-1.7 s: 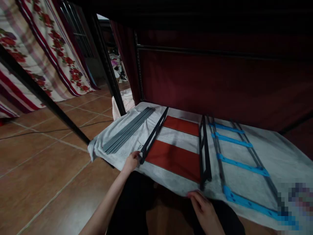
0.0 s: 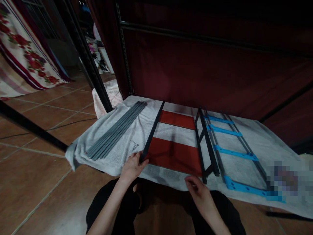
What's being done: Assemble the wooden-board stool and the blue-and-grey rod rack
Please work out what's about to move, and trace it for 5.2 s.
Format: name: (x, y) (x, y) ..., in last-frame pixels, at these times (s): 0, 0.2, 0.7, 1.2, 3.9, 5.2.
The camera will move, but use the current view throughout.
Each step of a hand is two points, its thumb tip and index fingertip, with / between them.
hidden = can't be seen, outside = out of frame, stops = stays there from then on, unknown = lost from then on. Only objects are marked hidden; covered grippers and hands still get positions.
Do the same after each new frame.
black metal stool side frame: (153, 130) (151, 129) (150, 129) (148, 129) (151, 127) (146, 133)
reddish-brown wooden board: (174, 156) (172, 156) (171, 157) (172, 157) (176, 164) (162, 173)
left hand: (145, 160)/(143, 157) (144, 155)/(140, 158) (141, 155)/(140, 157) (142, 155)/(140, 157) (143, 160)/(142, 158) (137, 163)/(142, 162)
right hand: (189, 183)/(186, 180) (176, 154)/(174, 149) (170, 142)/(173, 145) (173, 143)/(177, 144) (178, 164)/(175, 152) (146, 157)/(138, 149)

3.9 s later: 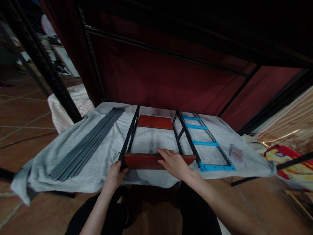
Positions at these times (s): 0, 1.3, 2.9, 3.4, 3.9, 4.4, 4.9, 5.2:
black metal stool side frame: (131, 133) (126, 139) stops
reddish-brown wooden board: (157, 161) (149, 170) (150, 170) (150, 168) stops
left hand: (125, 168)/(125, 166) (119, 172)/(125, 170) (124, 170)/(125, 169) (123, 170)/(126, 167) (122, 168)/(124, 169) (122, 172)/(125, 169) stops
right hand: (160, 161)/(156, 151) (128, 162)/(119, 156) (129, 158)/(121, 153) (128, 159)/(120, 154) stops

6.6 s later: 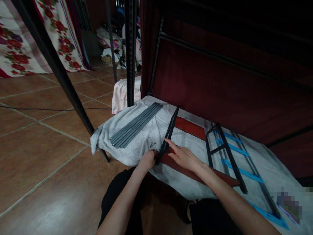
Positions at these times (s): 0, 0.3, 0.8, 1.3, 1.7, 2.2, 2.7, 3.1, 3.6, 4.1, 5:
reddish-brown wooden board: (195, 171) (198, 171) (200, 171) (194, 169) (190, 170) (187, 171) (187, 169) (189, 169) (191, 168) (191, 168) (189, 170)
left hand: (155, 159)/(159, 159) (160, 156)/(164, 143) (145, 146)/(148, 145) (155, 148)/(158, 147) (158, 141)/(159, 141) (158, 142)/(158, 141) (161, 145)/(161, 143) (162, 146)/(160, 145) (162, 145)/(161, 145) (162, 146)/(161, 146) (164, 148)/(164, 147)
right hand: (170, 155)/(165, 140) (175, 157)/(170, 140) (174, 155)/(167, 140) (172, 152)/(162, 141) (171, 152)/(163, 143) (170, 153)/(163, 142) (167, 152)/(167, 148) (168, 153)/(166, 150) (169, 152)/(165, 148) (169, 152)/(166, 147) (168, 152)/(167, 151)

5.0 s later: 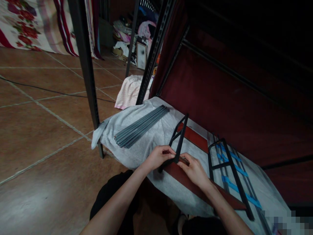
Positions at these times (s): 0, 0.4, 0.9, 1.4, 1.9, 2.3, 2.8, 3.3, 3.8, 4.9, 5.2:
right hand: (178, 162)/(177, 161) (179, 163)/(177, 150) (179, 163)/(175, 150) (179, 163)/(175, 150) (179, 162)/(176, 149) (179, 162)/(176, 148) (179, 162)/(176, 147) (179, 162)/(176, 147) (178, 162)/(176, 147) (181, 163)/(179, 160) (181, 162)/(177, 160)

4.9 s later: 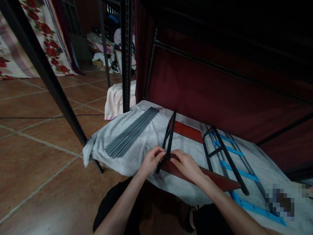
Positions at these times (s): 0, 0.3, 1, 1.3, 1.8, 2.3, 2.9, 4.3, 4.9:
left hand: (166, 153)/(165, 155) (166, 153)/(166, 152) (166, 152)/(165, 156) (166, 154)/(167, 155) (167, 153)/(167, 155) (166, 152)/(165, 157) (165, 151)/(165, 156) (167, 153)/(166, 157) (155, 168)/(158, 168)
right hand: (172, 159)/(170, 158) (172, 159)/(169, 157) (172, 159)/(169, 159) (173, 159)/(169, 158) (173, 159)/(169, 160) (172, 158)/(170, 159) (172, 159)/(170, 159) (175, 159)/(173, 160) (186, 166)/(182, 161)

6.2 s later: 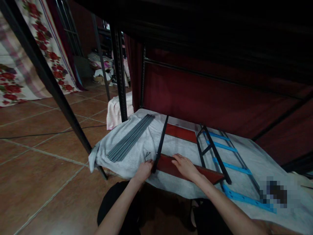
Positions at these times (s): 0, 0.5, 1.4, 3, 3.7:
black metal stool side frame: (161, 141) (161, 141) (162, 140) hidden (193, 146)
right hand: (173, 161)/(171, 160) (173, 161)/(172, 162) (174, 162)/(171, 159) (230, 225)/(218, 216) (244, 210)/(232, 199)

